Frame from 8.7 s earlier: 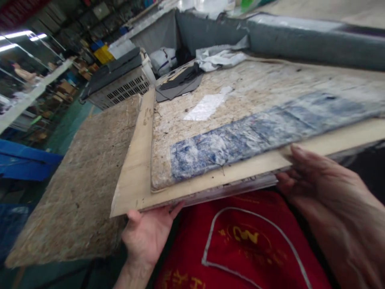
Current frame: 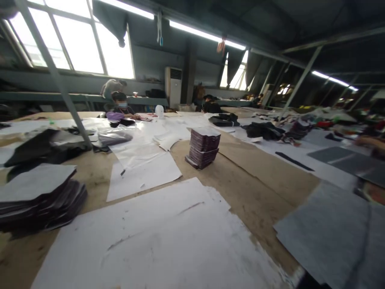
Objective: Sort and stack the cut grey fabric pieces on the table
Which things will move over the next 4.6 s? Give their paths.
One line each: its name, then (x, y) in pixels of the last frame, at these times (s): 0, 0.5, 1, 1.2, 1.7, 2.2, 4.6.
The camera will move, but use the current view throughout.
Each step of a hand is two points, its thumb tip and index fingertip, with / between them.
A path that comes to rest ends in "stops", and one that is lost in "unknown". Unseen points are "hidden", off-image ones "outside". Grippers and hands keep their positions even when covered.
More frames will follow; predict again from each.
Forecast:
bundle of cut grey fabric pieces: (37, 183) (37, 183) (37, 183) (37, 183) (38, 180) (36, 176) (112, 230)

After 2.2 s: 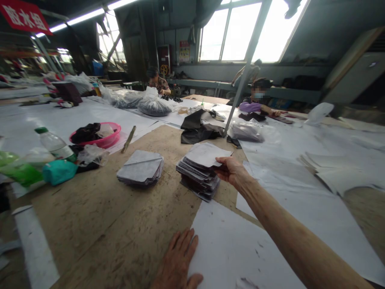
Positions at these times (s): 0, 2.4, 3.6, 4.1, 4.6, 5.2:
bundle of cut grey fabric pieces: (208, 156) (255, 276) (244, 281) (244, 288) outside outside
left hand: (196, 279)/(199, 239) (197, 274)/(197, 239) (196, 266)/(199, 253) outside/(221, 258) outside/(261, 279) outside
right hand: (217, 157)/(216, 161) outside/(253, 276) outside/(255, 270) (267, 255)/(245, 253) (262, 255)/(247, 249) (256, 248)/(249, 257)

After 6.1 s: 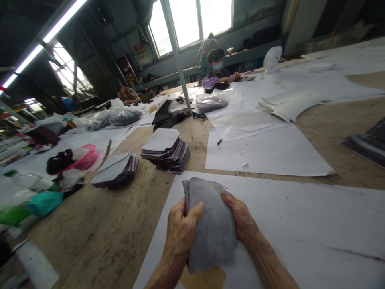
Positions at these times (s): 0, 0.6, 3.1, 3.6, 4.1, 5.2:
bundle of cut grey fabric pieces: (209, 225) (201, 217) (171, 192) (164, 163) (159, 141) (162, 139)
left hand: (203, 201)/(202, 202) (190, 211)/(188, 196) (157, 187)/(161, 183) unknown
right hand: (219, 192)/(214, 190) (215, 207)/(218, 182) unknown

